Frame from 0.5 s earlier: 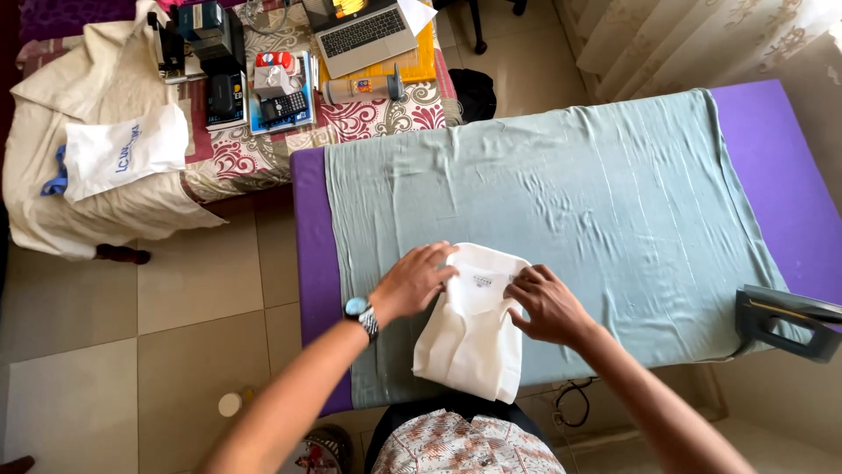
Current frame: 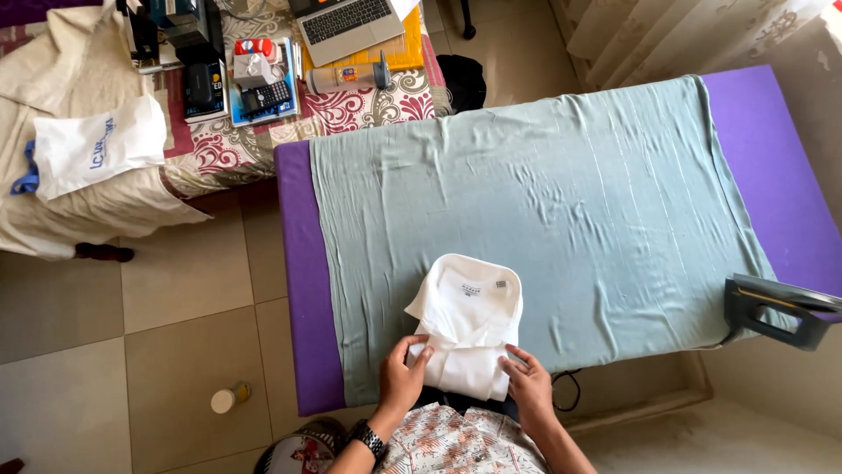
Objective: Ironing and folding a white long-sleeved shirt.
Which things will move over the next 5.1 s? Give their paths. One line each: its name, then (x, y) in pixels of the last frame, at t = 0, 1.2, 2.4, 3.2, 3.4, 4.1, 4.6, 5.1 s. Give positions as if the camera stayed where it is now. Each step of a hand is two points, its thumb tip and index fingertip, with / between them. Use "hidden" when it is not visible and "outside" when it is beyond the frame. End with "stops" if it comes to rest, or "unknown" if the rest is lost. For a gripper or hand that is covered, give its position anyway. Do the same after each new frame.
folded white shirt: (466, 327) (462, 330) (467, 248) (464, 240) (464, 238) (464, 242) stops
left hand: (432, 348)/(425, 338) (437, 348)/(409, 324) (438, 272)/(444, 258) (458, 184)/(461, 177) (462, 172)/(464, 171) (432, 286)/(427, 284) (433, 277)/(419, 273) (463, 264)/(448, 257)
right hand: (502, 361)/(506, 348) (483, 376)/(502, 362) (494, 270)/(504, 253) (511, 272)/(508, 267) (488, 288)/(499, 280) (511, 284)/(506, 285) (507, 262)/(516, 261) (482, 263)/(489, 255)

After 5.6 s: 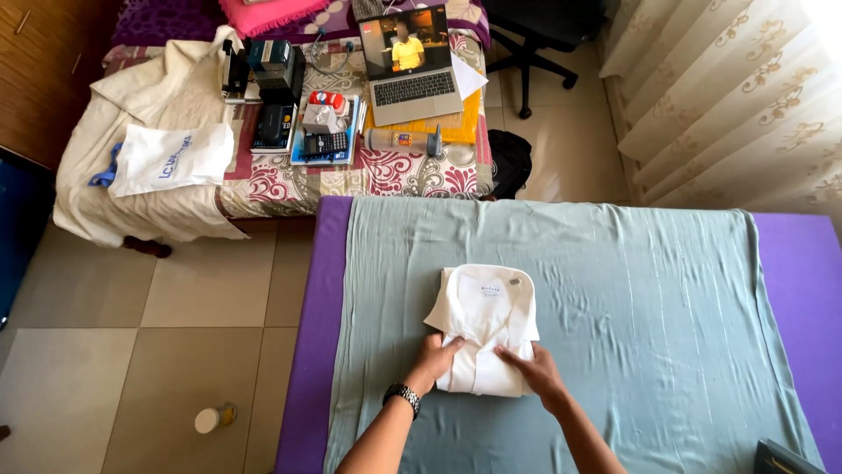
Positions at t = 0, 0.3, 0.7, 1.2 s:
left hand: (464, 341)/(460, 344) (445, 359)/(434, 354) (405, 351)/(410, 300) (414, 364)/(416, 298)
right hand: (499, 351)/(509, 347) (522, 381)/(527, 381) (549, 383)/(552, 319) (547, 390)/(543, 319)

